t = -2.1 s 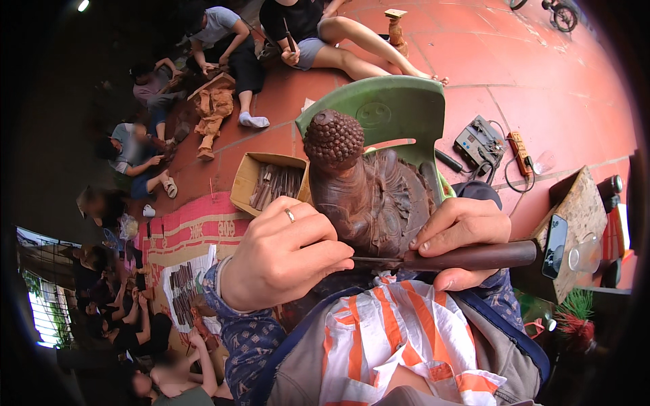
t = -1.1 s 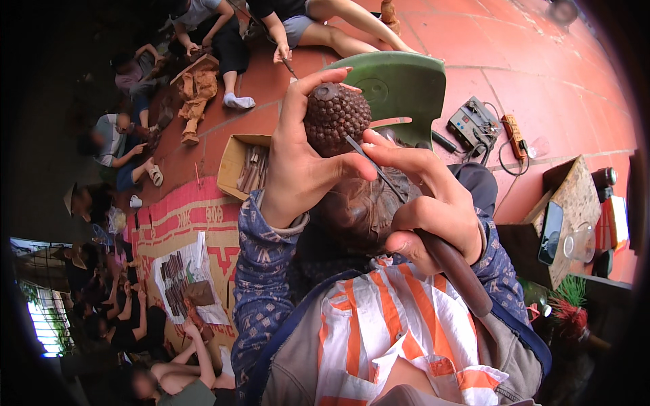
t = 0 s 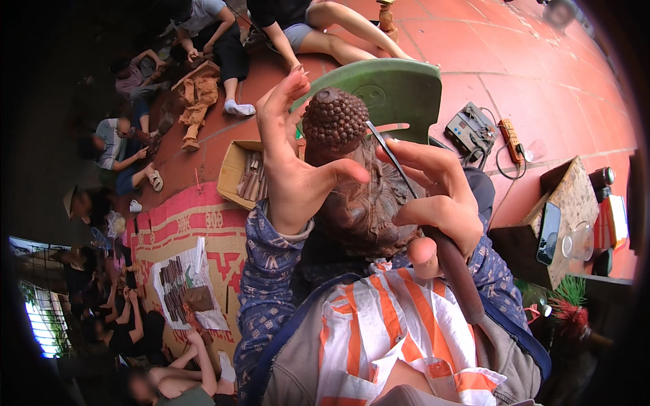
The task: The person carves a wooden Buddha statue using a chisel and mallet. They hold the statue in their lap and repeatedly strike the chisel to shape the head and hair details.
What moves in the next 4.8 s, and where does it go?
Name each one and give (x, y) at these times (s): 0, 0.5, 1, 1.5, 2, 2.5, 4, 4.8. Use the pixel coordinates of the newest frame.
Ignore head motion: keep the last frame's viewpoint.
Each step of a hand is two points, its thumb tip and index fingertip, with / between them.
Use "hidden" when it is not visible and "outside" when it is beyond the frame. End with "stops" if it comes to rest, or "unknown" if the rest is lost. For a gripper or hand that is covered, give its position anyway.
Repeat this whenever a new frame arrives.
wooden-handled carving chisel: (432, 229) (436, 230) (274, 255) (263, 224) (268, 225) (263, 215) (295, 241) (300, 249)
left hand: (373, 175)/(291, 77) (394, 272)/(405, 257) (348, 244)/(334, 242) (303, 179)/(285, 182) (307, 180)/(293, 183) (306, 176)/(287, 177) (320, 181)/(306, 188) (331, 177)/(315, 187)
right hand: (419, 273)/(399, 218) (379, 285)/(411, 246) (380, 239)/(386, 232) (337, 177)/(356, 82) (335, 169)/(347, 87) (335, 169)/(346, 88) (332, 167)/(345, 90) (334, 163)/(340, 91)

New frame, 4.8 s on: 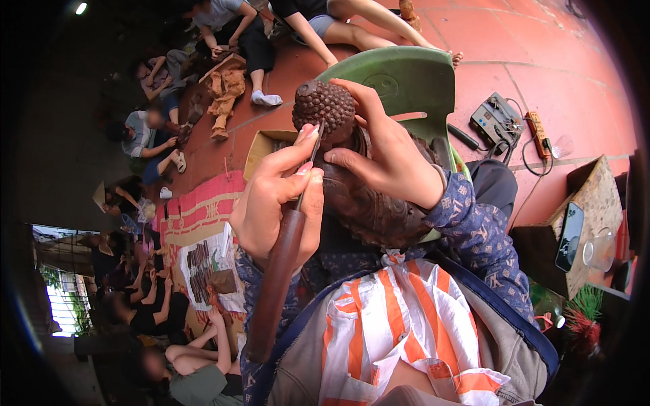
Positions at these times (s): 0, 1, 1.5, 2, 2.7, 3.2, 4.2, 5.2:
wooden-handled carving chisel: (287, 233) (298, 245) (294, 234) (247, 217) (453, 190) (459, 180) (457, 98) (423, 68)
dark wooden Buddha statue: (357, 173) (362, 174) (361, 174) (357, 164) (357, 164) (357, 164) (364, 162) (365, 160)
left hand: (321, 167)/(303, 176) (323, 157)/(316, 168) (315, 160)/(306, 172) (336, 228)/(325, 224) (371, 211)/(364, 199) (366, 201)/(331, 157) (379, 151)/(309, 87) (379, 148)/(310, 86)
right hand: (337, 153)/(338, 83) (333, 156)/(341, 84) (331, 154)/(338, 82) (384, 226)/(382, 143) (383, 207)/(395, 199) (388, 192)/(405, 182) (380, 115)/(384, 107) (378, 97)/(386, 86)

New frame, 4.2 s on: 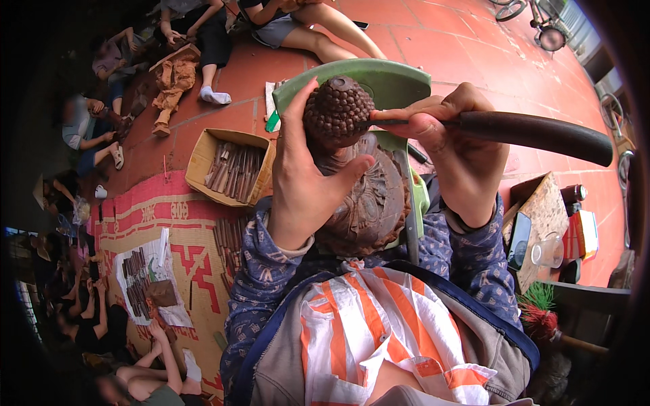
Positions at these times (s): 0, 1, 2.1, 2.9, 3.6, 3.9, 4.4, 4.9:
wooden-handled carving chisel: (482, 125) (473, 95) (465, 125) (474, 143) (474, 163) (468, 130) (482, 121) (482, 94)
left hand: (373, 160)/(313, 82) (375, 158)/(315, 81) (365, 158)/(299, 91) (363, 153)/(304, 88) stops
right hand: (405, 126)/(408, 119) (429, 110)/(427, 100) (417, 121)/(436, 126) (407, 131)/(430, 134) (397, 140)/(428, 145) (406, 120)/(422, 129) (416, 116)/(426, 124) (398, 107)/(417, 109)

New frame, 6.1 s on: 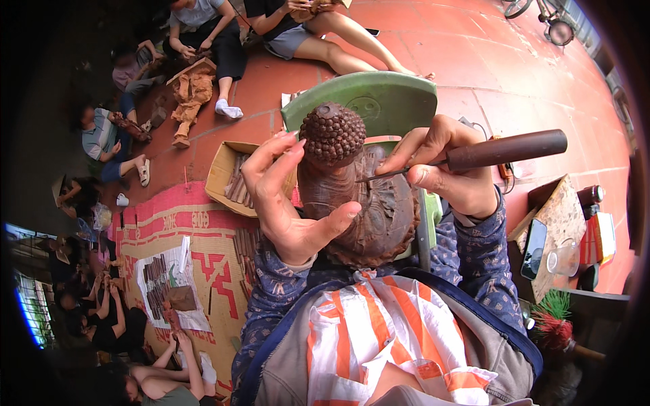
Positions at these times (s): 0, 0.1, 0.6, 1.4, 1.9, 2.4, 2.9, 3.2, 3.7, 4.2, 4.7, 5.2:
wooden-handled carving chisel: (463, 157) (453, 192) (437, 214) (407, 240) (381, 246) (393, 238) (395, 241) (388, 242) (400, 231) (408, 236) (417, 234) (438, 225)
left hand: (364, 203)/(301, 144) (364, 212)/(330, 177) (349, 202)/(294, 146) (367, 190)/(313, 94) (365, 189)/(311, 94) (368, 192)/(312, 96) (365, 191)/(309, 97) (375, 187)/(313, 98) (371, 179)/(308, 98) (370, 201)/(312, 99) (372, 189)/(311, 98) (379, 200)/(316, 98)
right hand: (407, 178)/(424, 169) (398, 202)/(420, 191) (449, 262)/(408, 208) (380, 272)/(385, 231) (349, 255)/(363, 235) (368, 251)/(373, 235) (364, 252)/(374, 238) (361, 253)/(370, 237) (375, 247)/(383, 226) (391, 257)/(388, 232) (386, 251)/(392, 233) (405, 260)/(413, 215)

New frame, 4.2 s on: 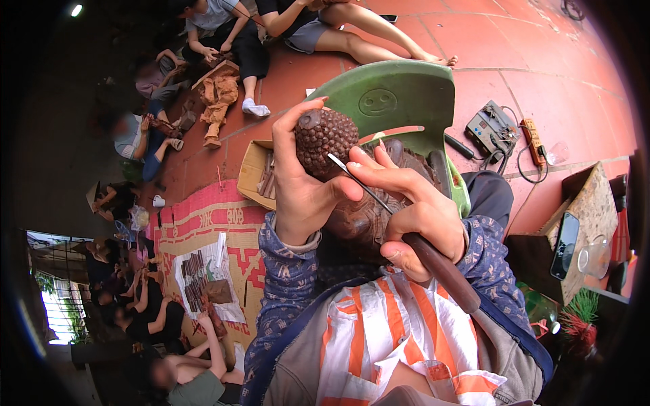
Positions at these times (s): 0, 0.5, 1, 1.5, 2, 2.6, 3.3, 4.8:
wooden-handled carving chisel: (410, 239) (416, 237) (440, 228) (418, 235) (446, 226) (423, 231) (414, 226) (487, 256)
left hand: (367, 202)/(311, 100) (365, 192)/(309, 99) (378, 201)/(314, 99) (378, 188)/(321, 96) (364, 158)/(325, 97) (335, 206)/(312, 95) (368, 184)/(311, 96) (414, 256)/(410, 235)
right hand: (387, 262)/(392, 233) (379, 255)/(392, 235) (401, 265)/(414, 217) (386, 246)/(398, 226) (443, 256)/(426, 223) (418, 267)/(401, 231) (388, 241)/(387, 225) (490, 275)/(452, 235)

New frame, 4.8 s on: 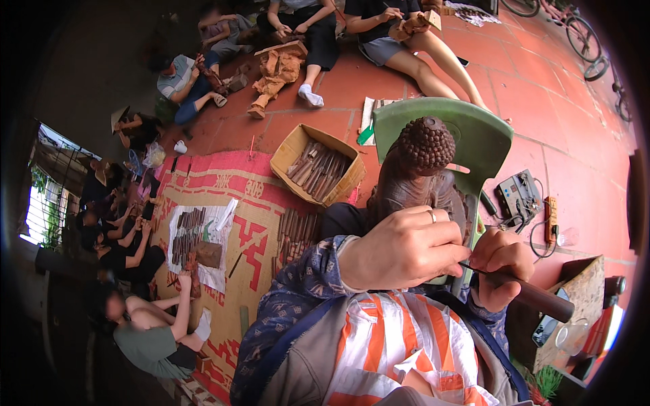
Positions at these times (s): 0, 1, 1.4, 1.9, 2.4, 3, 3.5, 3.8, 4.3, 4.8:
wooden-handled carving chisel: (513, 286) (349, 243) (332, 208) (325, 203) (325, 191) (326, 182) (335, 192) (329, 196) stops
dark wooden Buddha statue: (418, 193) (418, 193) (402, 205) (407, 204) stops
left hand: (451, 273)/(457, 254) (423, 247)/(416, 241) (381, 179)/(360, 179) (378, 172)/(354, 170) (373, 169)/(351, 169) (371, 165)/(348, 166) (385, 167)/(361, 169) (377, 170)/(352, 172) (379, 168)/(356, 170) (385, 168)/(361, 171)
right hand: (517, 298)/(487, 264) (443, 246)/(451, 243) (459, 236)/(476, 220) (456, 226)/(471, 201) (382, 198)/(408, 125) (381, 195)/(408, 133) stops

